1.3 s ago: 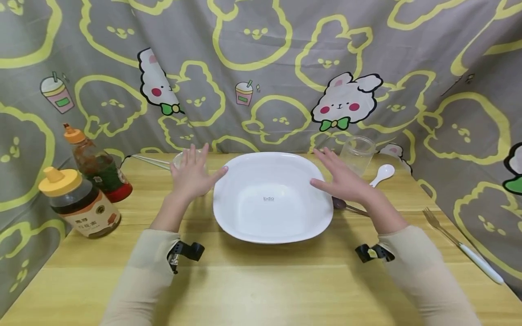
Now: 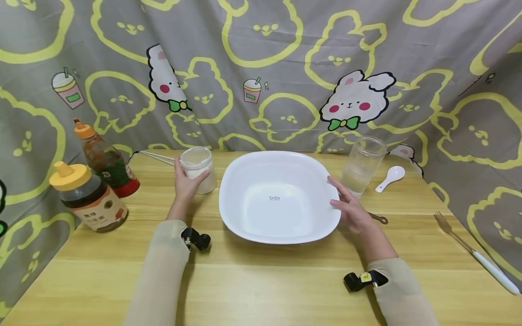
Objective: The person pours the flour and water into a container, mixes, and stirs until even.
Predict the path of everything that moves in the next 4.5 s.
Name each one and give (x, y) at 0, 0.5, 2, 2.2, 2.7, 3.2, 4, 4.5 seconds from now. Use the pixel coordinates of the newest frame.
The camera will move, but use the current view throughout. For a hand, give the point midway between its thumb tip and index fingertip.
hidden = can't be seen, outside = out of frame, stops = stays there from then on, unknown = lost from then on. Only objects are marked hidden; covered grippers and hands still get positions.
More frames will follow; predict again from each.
small clear jar of flour: (199, 170) (200, 170) (206, 157) (211, 154) (221, 150) (230, 150) (237, 153) (245, 153)
left hand: (192, 163) (195, 164) (204, 154) (209, 152) (219, 149) (227, 151) (239, 155) (247, 157)

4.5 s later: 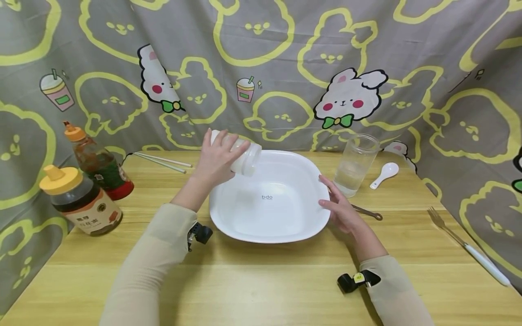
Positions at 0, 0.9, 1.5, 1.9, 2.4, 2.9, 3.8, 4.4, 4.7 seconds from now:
small clear jar of flour: (237, 153) (241, 153) (237, 148) (213, 136) (189, 147) (188, 165) (187, 173) stops
left hand: (241, 156) (245, 155) (236, 147) (213, 133) (187, 139) (184, 158) (183, 166) (179, 166) (166, 160)

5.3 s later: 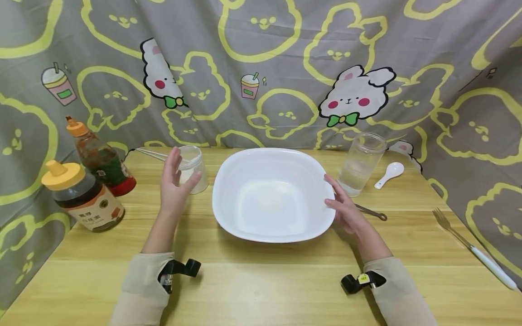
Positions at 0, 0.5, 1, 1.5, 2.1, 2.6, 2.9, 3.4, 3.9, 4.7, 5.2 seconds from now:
tall clear water glass: (361, 164) (361, 164) (361, 164) (361, 164) (361, 164) (361, 165) (361, 165) (361, 164) (354, 155) (341, 154) (335, 160)
left hand: (187, 160) (214, 178) (218, 186) stops
right hand: (327, 188) (327, 187) (327, 187) (330, 183) (375, 162) (367, 162) (365, 161) (362, 159) (356, 148) (344, 154) (337, 161)

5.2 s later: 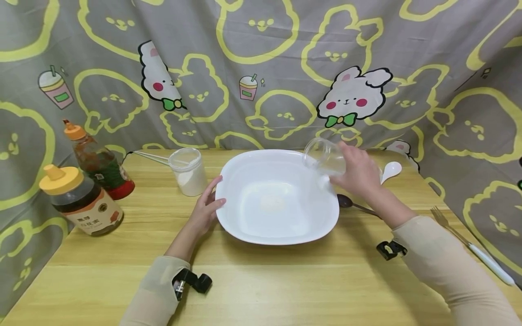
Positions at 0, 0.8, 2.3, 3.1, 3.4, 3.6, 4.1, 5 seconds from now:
tall clear water glass: (334, 160) (334, 163) (330, 163) (322, 162) stops
right hand: (337, 161) (329, 163) (322, 161) (312, 161) (312, 160) stops

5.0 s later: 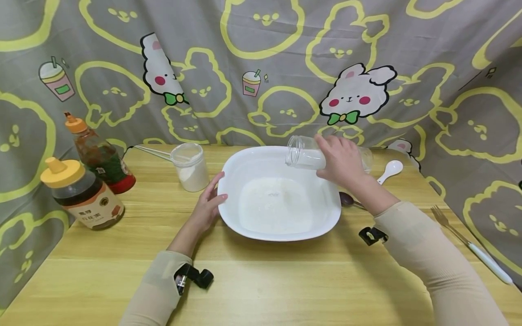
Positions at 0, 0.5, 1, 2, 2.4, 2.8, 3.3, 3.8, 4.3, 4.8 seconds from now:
tall clear water glass: (328, 156) (329, 156) (330, 156) (333, 150) (355, 148) (366, 154) (362, 160) stops
right hand: (318, 154) (318, 155) (318, 155) (334, 150) (357, 144) (367, 145) (367, 152) (364, 157) (373, 160) (394, 174)

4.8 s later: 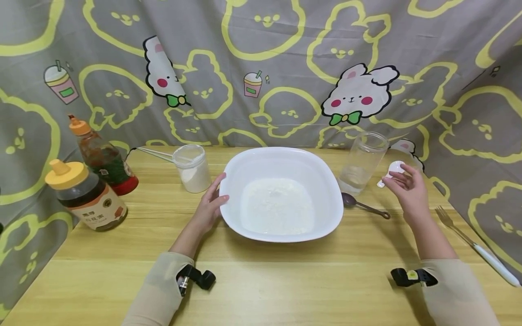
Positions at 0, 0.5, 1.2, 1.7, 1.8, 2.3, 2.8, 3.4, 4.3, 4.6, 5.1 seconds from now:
long brown spoon: (365, 207) (365, 207) (364, 206) (364, 206) (364, 206) (365, 205) (365, 203) (364, 182) (303, 177) (291, 184) (286, 197)
right hand: (397, 174) (403, 200) (392, 213) (384, 213) (384, 213) (383, 214) (385, 212) (385, 193) (320, 177) (308, 183) (299, 192)

